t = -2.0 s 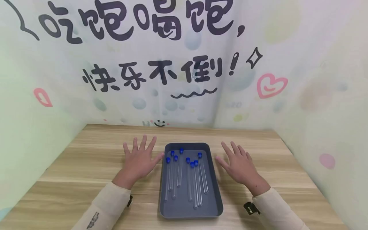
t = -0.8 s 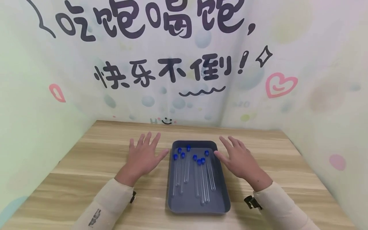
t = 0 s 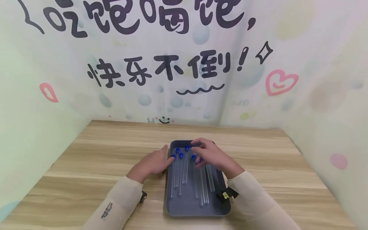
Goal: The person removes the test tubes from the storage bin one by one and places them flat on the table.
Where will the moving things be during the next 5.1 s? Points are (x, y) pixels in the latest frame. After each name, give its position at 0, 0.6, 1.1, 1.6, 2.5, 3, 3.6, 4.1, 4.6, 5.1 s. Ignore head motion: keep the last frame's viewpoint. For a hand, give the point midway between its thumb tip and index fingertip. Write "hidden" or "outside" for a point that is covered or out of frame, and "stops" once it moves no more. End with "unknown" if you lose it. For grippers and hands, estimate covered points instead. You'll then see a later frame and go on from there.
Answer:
clear test tube with blue cap: (186, 166) (186, 166) (186, 166) (185, 166) (185, 165) (184, 165) (184, 165) (185, 164) (187, 160) (187, 157)
right hand: (190, 146) (187, 145) (188, 144) (187, 145) (188, 147) (186, 150) (184, 154) (184, 153) (185, 152) (185, 148)

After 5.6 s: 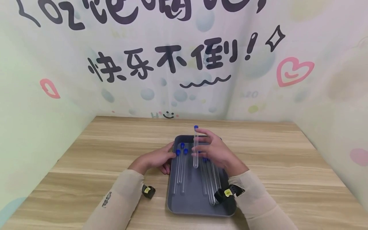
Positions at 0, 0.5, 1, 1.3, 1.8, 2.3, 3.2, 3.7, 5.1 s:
clear test tube with blue cap: (195, 147) (205, 144) (219, 149) (224, 151) (228, 153) (230, 158) (231, 163) stops
right hand: (194, 138) (202, 136) (215, 139) (219, 141) (224, 143) (224, 149) (225, 153) (226, 148) (220, 142)

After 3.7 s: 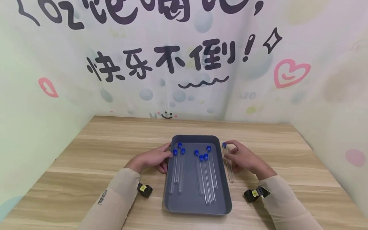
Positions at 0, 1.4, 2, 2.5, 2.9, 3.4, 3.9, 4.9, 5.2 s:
right hand: (223, 149) (218, 142) (208, 149) (195, 145) (185, 142) (181, 142) (181, 146) (182, 150) (181, 151)

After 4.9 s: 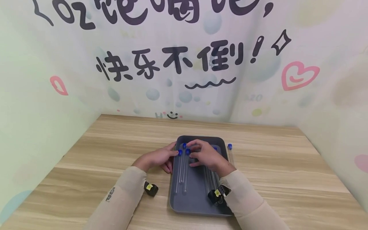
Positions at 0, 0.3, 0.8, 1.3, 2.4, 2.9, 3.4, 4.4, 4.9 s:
clear test tube with blue cap: (186, 171) (186, 171) (186, 171) (186, 173) (186, 169) (188, 168) (189, 167) (191, 162) (191, 162)

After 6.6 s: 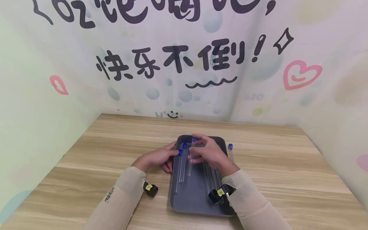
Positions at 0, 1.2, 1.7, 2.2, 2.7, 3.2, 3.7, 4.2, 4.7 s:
clear test tube with blue cap: (191, 157) (215, 151) (228, 156) (230, 156) (235, 155) (239, 155) (240, 159) (243, 161) (242, 163)
right hand: (190, 141) (210, 133) (224, 137) (227, 138) (232, 139) (235, 140) (236, 143) (237, 147) (236, 150)

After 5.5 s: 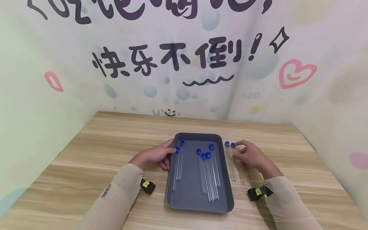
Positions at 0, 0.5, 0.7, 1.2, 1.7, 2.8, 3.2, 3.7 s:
right hand: (233, 150) (233, 150) (233, 151) (233, 148) (232, 144) (224, 142) (217, 138) (203, 135)

